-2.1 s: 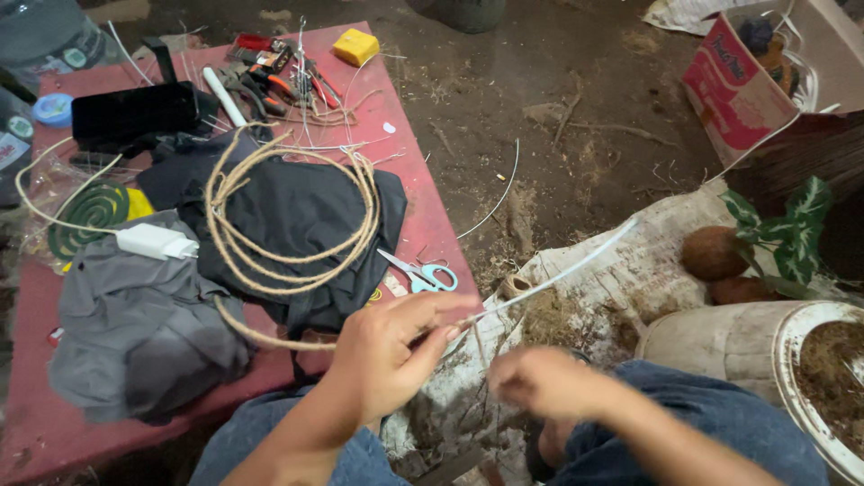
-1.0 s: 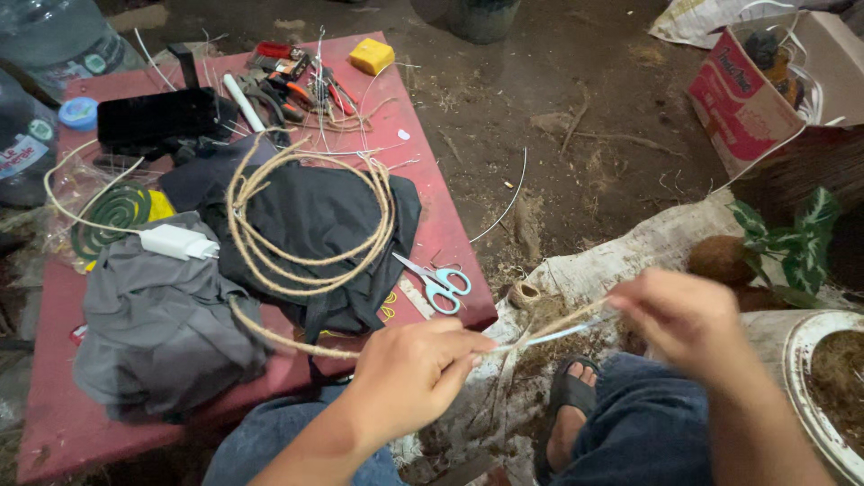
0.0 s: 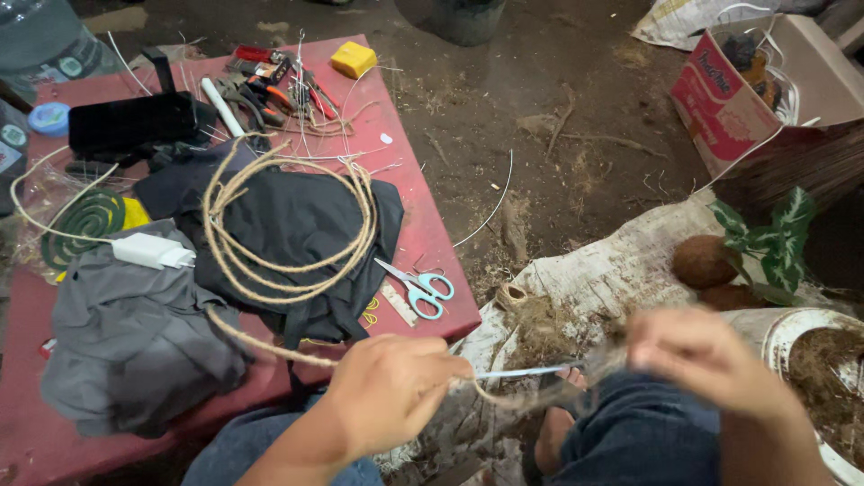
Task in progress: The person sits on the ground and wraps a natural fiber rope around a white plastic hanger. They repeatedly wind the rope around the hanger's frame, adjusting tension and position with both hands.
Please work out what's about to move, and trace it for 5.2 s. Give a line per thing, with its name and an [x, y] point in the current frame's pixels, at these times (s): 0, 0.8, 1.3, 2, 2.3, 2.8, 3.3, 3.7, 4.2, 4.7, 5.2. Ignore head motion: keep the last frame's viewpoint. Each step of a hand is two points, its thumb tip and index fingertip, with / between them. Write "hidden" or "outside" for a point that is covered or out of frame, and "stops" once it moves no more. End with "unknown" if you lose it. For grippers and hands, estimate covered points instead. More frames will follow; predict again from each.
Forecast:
white hanger wire, partly rope-wrapped: [481, 375] [496, 346] [479, 366] [453, 354] [492, 353] [458, 362] [466, 359] [495, 346] [492, 359] [500, 363] [484, 335]
natural fiber rope: [547, 397] [493, 413] [556, 333] [467, 377] [472, 381] [485, 357] [469, 370] [468, 388] [481, 388] [494, 393] [488, 374]
left hand: [443, 387]/[463, 376] [452, 366]/[487, 340] [438, 379]/[468, 363] [433, 369]/[461, 324] [447, 382]/[481, 350] [450, 375]/[469, 332] [448, 373]/[453, 345] [482, 375]/[486, 341] [484, 376]/[474, 374] [496, 380]/[485, 378] [469, 349]/[471, 344]
right hand: [627, 353]/[636, 375] outside/[546, 485] [625, 313]/[622, 324] [449, 426]/[472, 437] [478, 392]/[477, 388] [502, 356]/[494, 371] [483, 361]/[478, 375] [488, 359]/[468, 352] [586, 309]/[557, 333] [592, 289]/[595, 336] [502, 356]/[490, 312]

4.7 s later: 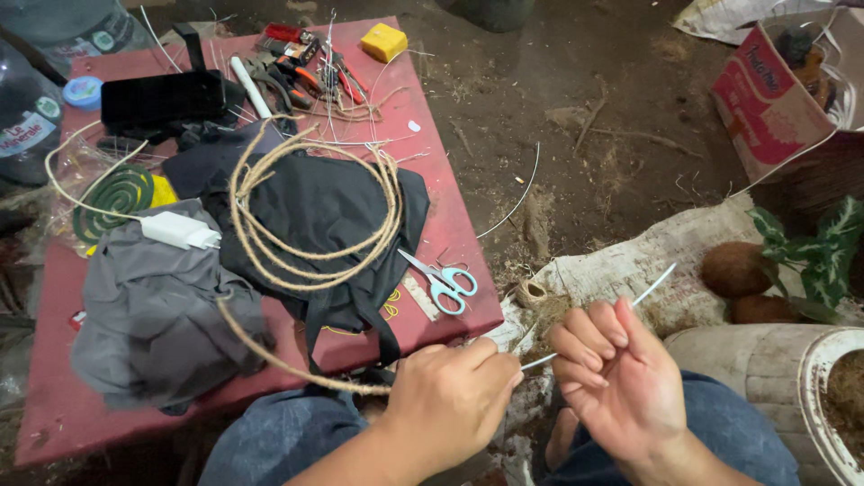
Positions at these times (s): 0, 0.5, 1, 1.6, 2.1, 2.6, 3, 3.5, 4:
white hanger wire, partly rope-wrapped: [524, 367] [509, 338] [494, 327] [488, 366] [482, 336] [488, 374] [483, 335] [485, 347] [479, 334]
natural fiber rope: [516, 398] [511, 378] [507, 348] [574, 311] [479, 371] [585, 333] [480, 359] [568, 350] [486, 353]
left hand: [518, 384]/[508, 382] [493, 351]/[495, 346] [493, 333]/[502, 322] [470, 379]/[468, 368] [466, 350]/[477, 331] [470, 384]/[476, 371] [459, 352]/[468, 320] [459, 361]/[472, 351] [459, 344]/[477, 298]
right hand: [626, 297]/[626, 346] [527, 360]/[516, 314] [515, 369]/[533, 377] [637, 277]/[628, 275] [491, 448]/[494, 446] [671, 308]/[668, 305] [490, 421]/[490, 421] [658, 355]/[656, 361] [496, 401]/[494, 404]

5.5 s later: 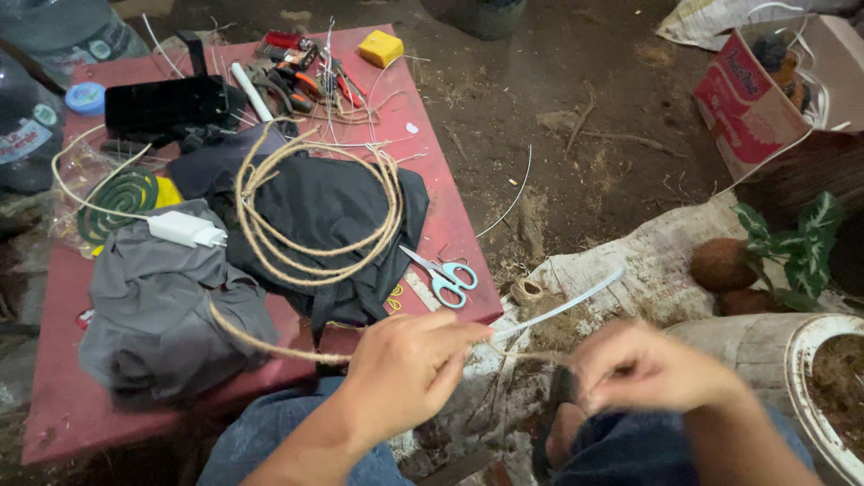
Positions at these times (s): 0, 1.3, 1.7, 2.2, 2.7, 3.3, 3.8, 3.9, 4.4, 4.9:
white hanger wire, partly rope-wrapped: [494, 337] [508, 355] [506, 324] [510, 339] [516, 340] [508, 328] [509, 346] [510, 355] [517, 326] [513, 366]
natural fiber rope: [529, 355] [580, 324] [492, 347] [557, 352] [535, 323] [532, 385] [568, 320] [571, 326] [498, 362] [576, 336]
left hand: [462, 354]/[484, 337] [472, 369]/[502, 352] [470, 344]/[500, 311] [468, 359]/[501, 337] [470, 361]/[504, 336] [465, 353]/[499, 327] [462, 366]/[498, 343] [465, 372]/[503, 351] [466, 354]/[508, 321] [463, 384]/[508, 361]
right hand: [592, 408]/[598, 409] [646, 303]/[641, 304] [498, 385]/[499, 390] [627, 399]/[628, 402] [550, 322]/[548, 326] [567, 443]/[573, 441] [624, 285]/[619, 295] [615, 290]/[615, 302] [508, 442]/[514, 443] [633, 317]/[638, 315]

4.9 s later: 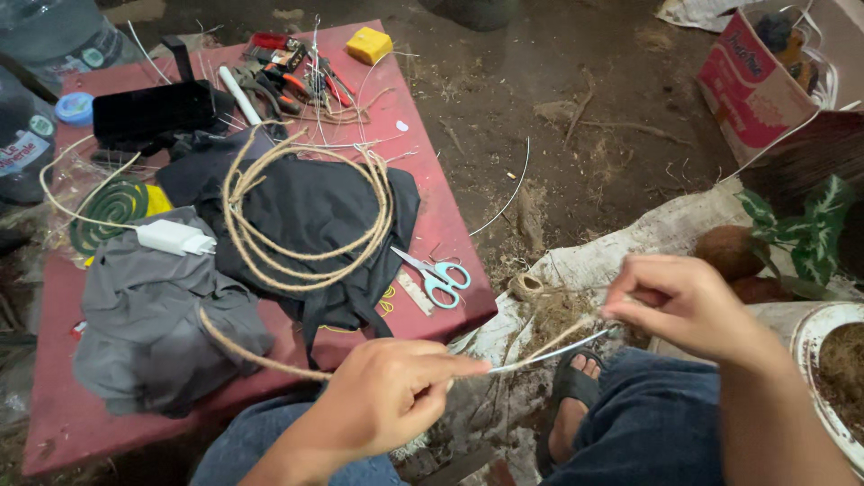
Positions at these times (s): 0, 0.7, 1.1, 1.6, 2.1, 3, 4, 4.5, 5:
white hanger wire, partly rope-wrapped: [489, 371] [488, 343] [488, 366] [488, 326] [440, 311] [475, 332] [489, 331] [481, 374] [489, 334]
natural fiber rope: [559, 337] [476, 389] [483, 376] [475, 367] [579, 293] [509, 366] [488, 394] [544, 334] [507, 405]
left hand: [440, 391]/[483, 367] [453, 362]/[483, 331] [490, 381]/[512, 349] [461, 348]/[477, 328] [423, 331]/[444, 306] [451, 348]/[467, 329] [453, 355]/[483, 327] [453, 385]/[475, 372] [454, 357]/[480, 331]
right hand: [615, 316]/[621, 314] [470, 428]/[476, 425] [472, 420]/[487, 414] [486, 414]/[491, 406] [703, 287]/[692, 288] [499, 392]/[488, 326] [507, 471]/[512, 469] [575, 311]/[570, 315] [546, 461]/[557, 455]

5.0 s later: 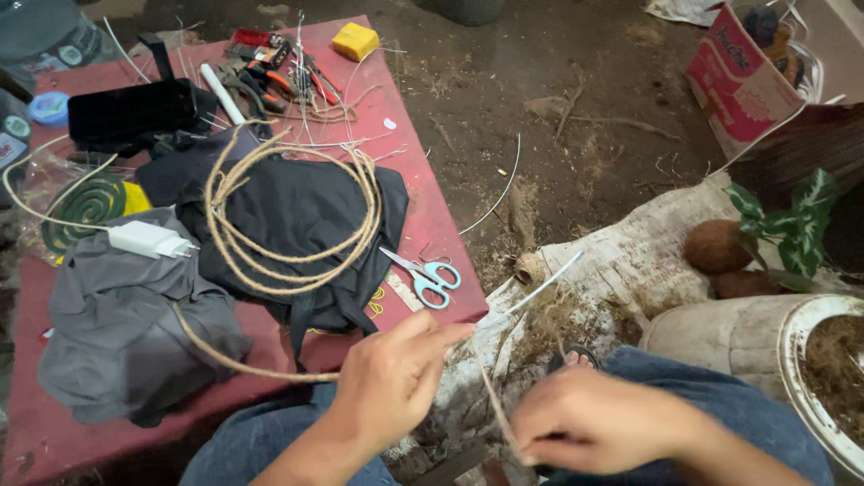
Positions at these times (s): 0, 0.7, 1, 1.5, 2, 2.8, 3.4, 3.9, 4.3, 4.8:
white hanger wire, partly rope-wrapped: [475, 331] [461, 331] [465, 335] [470, 350] [478, 344] [482, 360] [488, 373] [486, 367] [472, 351] [449, 383]
natural fiber rope: [495, 402] [457, 370] [509, 384] [496, 351] [471, 364] [477, 390] [481, 406] [482, 411] [473, 376] [526, 324]
left hand: [440, 355]/[466, 328] [437, 353]/[469, 309] [439, 350]/[470, 323] [436, 373]/[467, 347] [444, 370]/[478, 339] [478, 379]/[472, 362] [471, 396]/[468, 381] [470, 388]/[465, 379] [460, 369]/[459, 357] [430, 400]/[435, 388]
right hand: [534, 458]/[546, 451] [465, 426]/[465, 428] [540, 420]/[549, 418] [502, 354]/[499, 357] [486, 384]/[480, 366] [488, 364]/[505, 353] [502, 377]/[514, 362] [500, 359]/[520, 355] [471, 398]/[465, 402] [570, 299]/[565, 306]

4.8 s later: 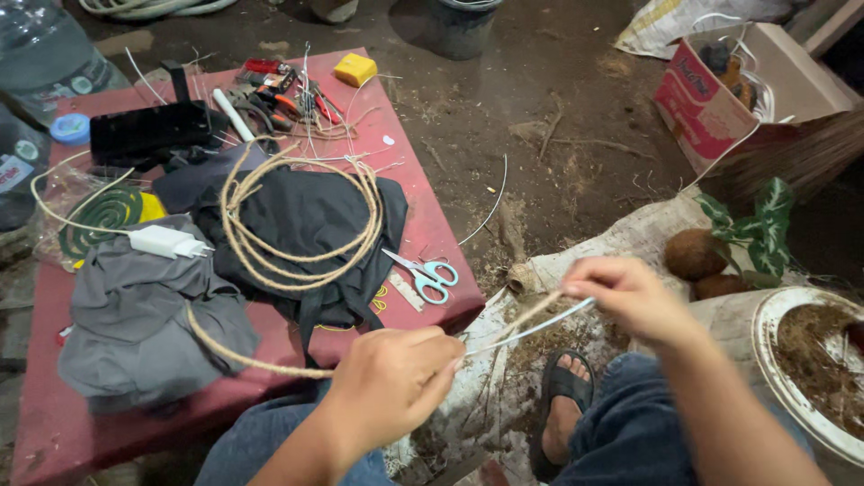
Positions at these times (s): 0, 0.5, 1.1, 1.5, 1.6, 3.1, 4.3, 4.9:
white hanger wire, partly rope-wrapped: [467, 355] [468, 328] [471, 330] [478, 328] [480, 346] [469, 348] [482, 345] [487, 362]
natural fiber rope: [529, 315] [486, 403] [483, 356] [505, 389] [549, 356] [471, 370] [482, 396] [503, 353]
left hand: [452, 370]/[454, 360] [451, 341]/[459, 334] [461, 340]/[463, 335] [465, 337]/[469, 331] [463, 359]/[468, 350] [458, 355]/[457, 343] [470, 354]/[477, 342] [470, 375]/[475, 366]
right hand: [567, 289]/[563, 296] [533, 461]/[547, 451] [502, 375]/[503, 376] [582, 448]/[602, 432] [634, 361]/[647, 378] [482, 391]/[477, 393] [508, 448]/[513, 448] [516, 343]/[517, 349]

